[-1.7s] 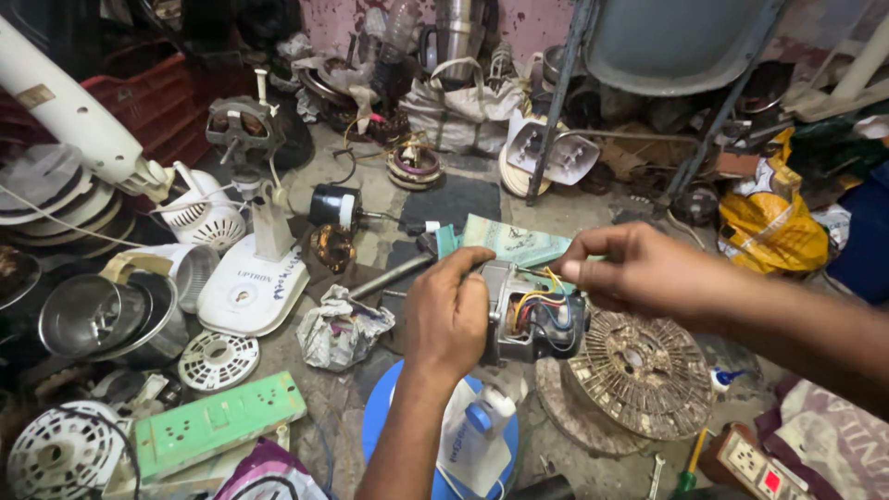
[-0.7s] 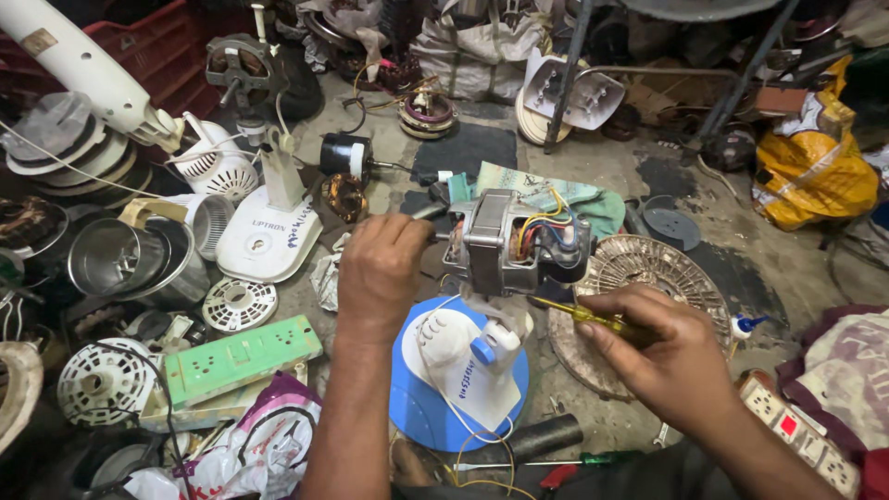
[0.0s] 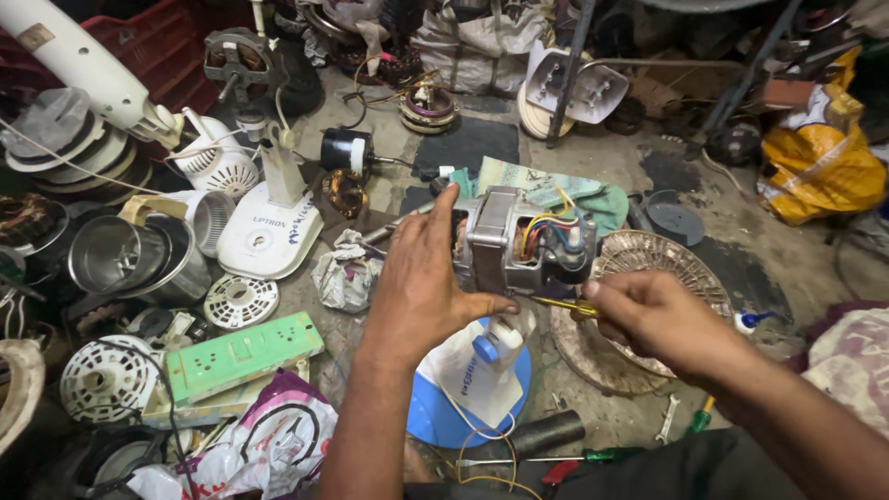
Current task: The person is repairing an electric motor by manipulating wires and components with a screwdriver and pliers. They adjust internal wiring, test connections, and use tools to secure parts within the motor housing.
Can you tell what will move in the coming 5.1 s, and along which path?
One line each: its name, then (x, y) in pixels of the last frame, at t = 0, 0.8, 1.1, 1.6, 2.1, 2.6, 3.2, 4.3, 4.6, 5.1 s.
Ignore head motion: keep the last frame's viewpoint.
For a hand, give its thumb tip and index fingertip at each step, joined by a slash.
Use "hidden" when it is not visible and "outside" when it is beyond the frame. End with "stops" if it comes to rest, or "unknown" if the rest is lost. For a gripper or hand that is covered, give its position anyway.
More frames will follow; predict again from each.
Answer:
yellow-handled screwdriver: (581, 308) (582, 314) (581, 310) (572, 309) (568, 309) (575, 315) (566, 306) (571, 312) (567, 310) (612, 368)
left hand: (510, 315)/(449, 183) (508, 312)/(471, 190) (508, 309)/(469, 192) (505, 307)/(466, 186) (498, 308)/(464, 189) (496, 311)/(462, 193) (498, 305)/(460, 190) (494, 304)/(460, 191) (496, 308)/(461, 194) (457, 299)/(452, 199)
right hand: (584, 306)/(598, 318) (579, 305)/(590, 334) (590, 324)/(598, 314) (578, 322)/(593, 324) (576, 324)/(596, 328) (580, 330)/(595, 318) (576, 322)/(580, 325) (577, 313)/(588, 331) (576, 328)/(594, 316) (619, 391)/(621, 364)

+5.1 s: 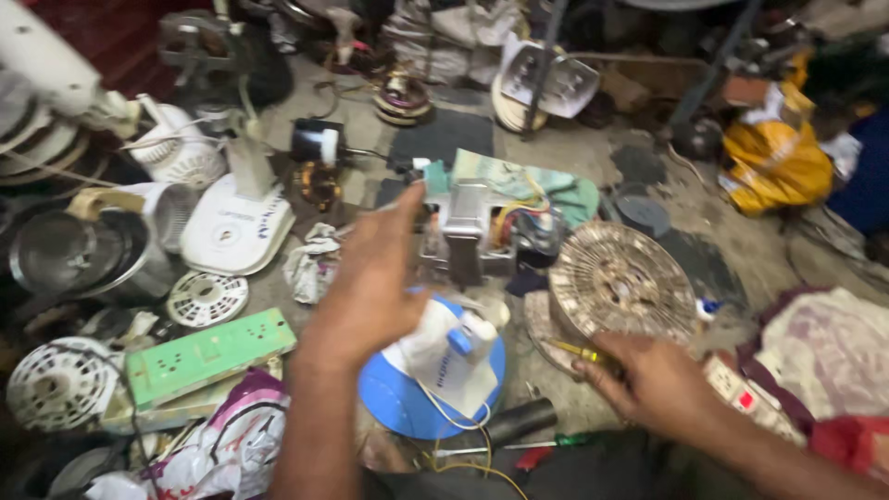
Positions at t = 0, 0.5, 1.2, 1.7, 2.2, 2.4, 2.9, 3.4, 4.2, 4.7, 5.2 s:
grey metal fan motor with coloured wires: (483, 233) (488, 221) (486, 203) (490, 211) (454, 233) (449, 235) (451, 230) (469, 213) (473, 222) (482, 246) (422, 236)
yellow-handled screwdriver: (581, 353) (582, 386) stops
short dark metal pipe: (520, 421) (509, 426) (627, 289) (568, 298) (588, 281) (544, 247) (523, 227) (589, 276) (585, 217) (588, 268) (560, 292)
left hand: (426, 290)/(419, 188) (384, 242)/(394, 235) (396, 246)/(401, 219) (396, 238)/(401, 217) (400, 211)/(416, 187) (414, 217)/(429, 178) (394, 216)/(407, 179) (388, 221)/(385, 222) (349, 214)/(362, 223) (373, 204)/(389, 190) (437, 152)/(488, 159)
right hand: (588, 375)/(590, 349) (534, 448)/(518, 402) (561, 300)/(565, 286) (547, 323)/(560, 292) (557, 308)/(582, 285) (526, 273)/(549, 244) (526, 261)/(544, 235) (561, 303)/(573, 271) (549, 244)/(557, 205) (537, 309)/(551, 276) (561, 313)/(544, 286)

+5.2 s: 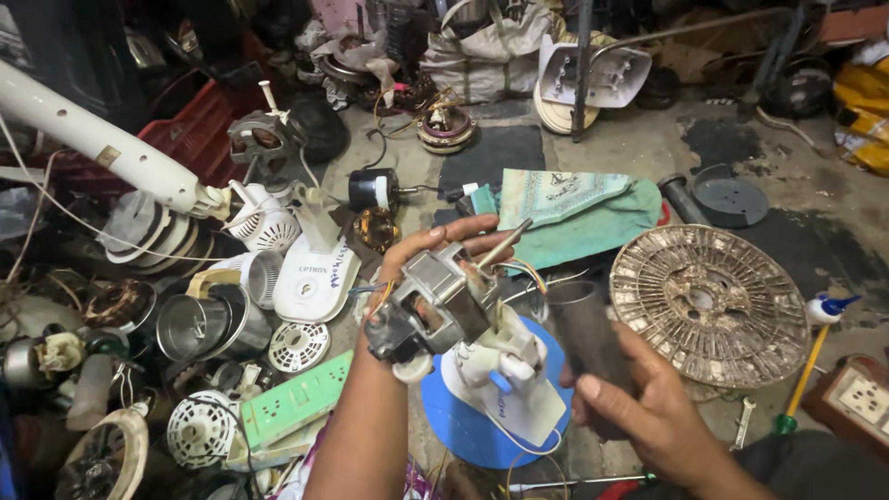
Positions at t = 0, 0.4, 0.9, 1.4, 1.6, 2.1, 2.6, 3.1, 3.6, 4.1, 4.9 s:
grey metal fan motor with coloured wires: (433, 308) (434, 325) (484, 293) (491, 272) (494, 276) (472, 240) (481, 267) (481, 266) (479, 276) (487, 278) (484, 299)
yellow-handled screwdriver: (658, 431) (658, 431) (658, 431) (658, 431) (658, 431) (658, 431) (677, 434) (623, 400) (570, 377) (534, 381) (517, 365)
short dark metal pipe: (592, 350) (598, 293) (596, 341) (583, 289) (589, 289) (608, 443) (565, 494) stops
left hand: (436, 227)/(497, 217) (438, 247)/(494, 215) (391, 268)/(419, 259) (391, 278)/(402, 282) (390, 280)/(401, 266) (356, 246)/(376, 243) (375, 267)/(391, 265) (374, 270)/(387, 257) (371, 269)/(396, 258) (383, 266)/(405, 261) (409, 279)/(406, 278)
right hand: (591, 377)/(578, 340) (573, 318)/(581, 278) (561, 383)/(586, 310) (557, 314)/(577, 272) (557, 308)/(577, 268) (598, 449)/(602, 449) (617, 446)/(622, 424) (623, 395)/(621, 382) (562, 376)/(557, 342) (554, 385)/(551, 360) (548, 377)/(563, 361)

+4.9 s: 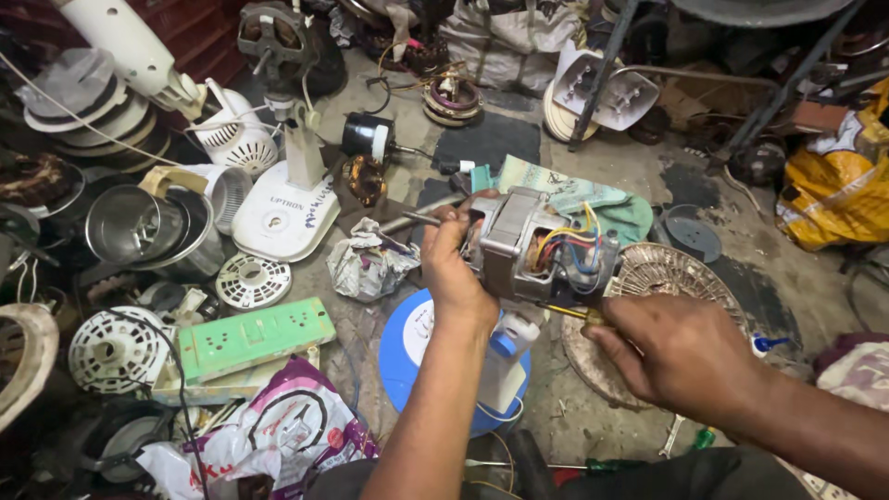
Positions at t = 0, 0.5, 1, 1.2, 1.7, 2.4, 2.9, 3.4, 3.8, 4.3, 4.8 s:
grey metal fan motor with coloured wires: (535, 250) (531, 256) (520, 234) (519, 253) (515, 246) (526, 249) stops
yellow-handled screwdriver: (581, 314) (566, 324) (693, 271) (681, 225) (673, 209) (664, 205) (640, 192) (588, 183) (589, 187) (580, 192) (602, 208)
left hand: (456, 215)/(455, 213) (456, 222)/(452, 214) (421, 198)/(439, 200) (432, 200)/(443, 193) (422, 195)/(438, 195) (422, 193)/(453, 188) (431, 187)/(460, 190) (459, 206)/(456, 189) (462, 208)/(458, 190) (465, 203)/(462, 190) (444, 198)/(453, 190)
right hand: (595, 334)/(610, 321) (586, 326)/(593, 371) (681, 297)/(660, 294) (654, 261)/(650, 229) (636, 253)/(630, 222) (629, 245)/(623, 212) (626, 233)/(619, 193) (607, 229)/(587, 194) (604, 214)/(587, 193) (603, 215)/(578, 203) (606, 228)/(578, 226)

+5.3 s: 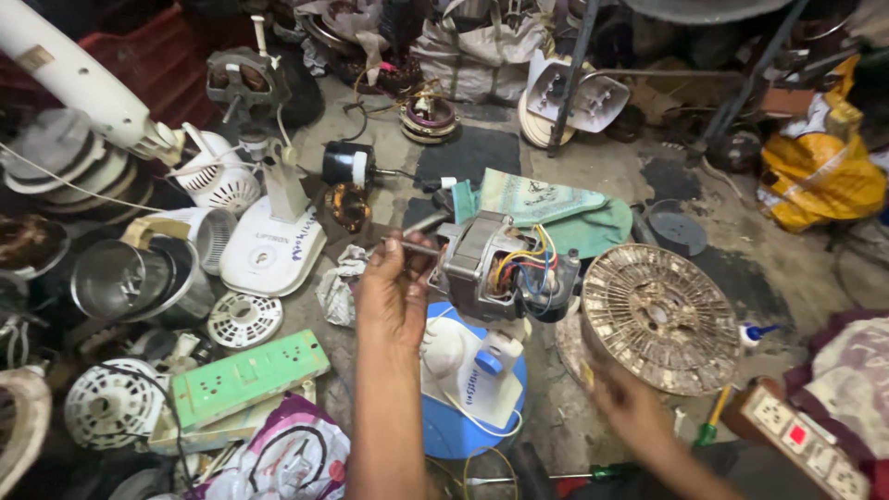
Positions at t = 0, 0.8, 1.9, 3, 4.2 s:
grey metal fan motor with coloured wires: (503, 269) (447, 286) (464, 260) (479, 254) (478, 247)
yellow-handled screwdriver: (588, 375) hidden (659, 486) stops
short dark metal pipe: (533, 475) (600, 387) (664, 304) (634, 277) (627, 350)
left hand: (391, 243)/(397, 241) (415, 212)/(424, 221) (373, 240)/(380, 223) (366, 259)/(371, 261) (353, 247)/(368, 256)
right hand: (590, 388)/(594, 367) (559, 399)/(587, 369) (594, 316)/(594, 288) (571, 289)/(580, 271) (548, 349)/(573, 320)

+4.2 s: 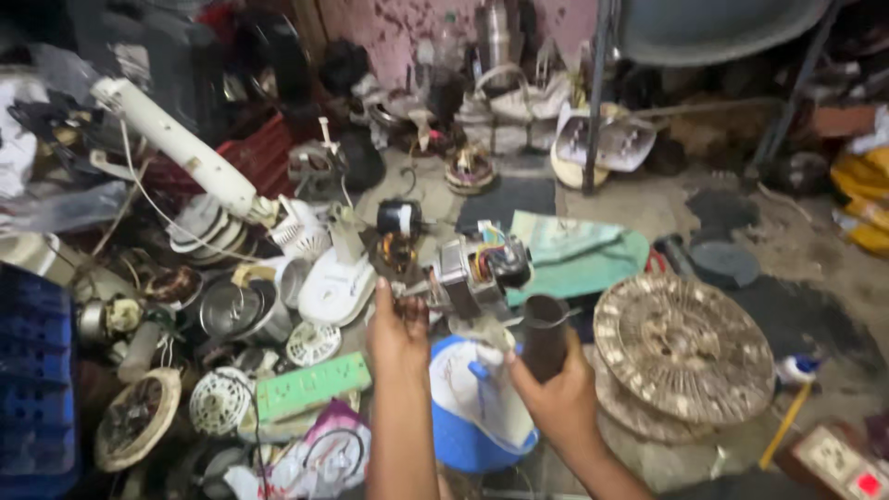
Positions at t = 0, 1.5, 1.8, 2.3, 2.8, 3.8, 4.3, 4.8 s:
grey metal fan motor with coloured wires: (476, 275) (459, 266) (467, 272) (474, 270) (427, 314) (419, 289) stops
short dark metal pipe: (543, 340) (537, 320) (557, 340) (575, 342) (527, 345) (536, 456) (505, 462) (505, 462)
left hand: (374, 276)/(387, 284) (375, 303)/(385, 292) (375, 293)/(382, 287) (374, 284)/(385, 276) (370, 245)/(394, 263) (406, 257)/(415, 251) stops
right hand: (501, 348)/(527, 326) (558, 318)/(529, 326) (573, 329)/(545, 341) (588, 335)/(561, 345) (524, 395)/(487, 351) (569, 413)/(589, 374) (490, 258)/(504, 272) (500, 267)/(507, 279)

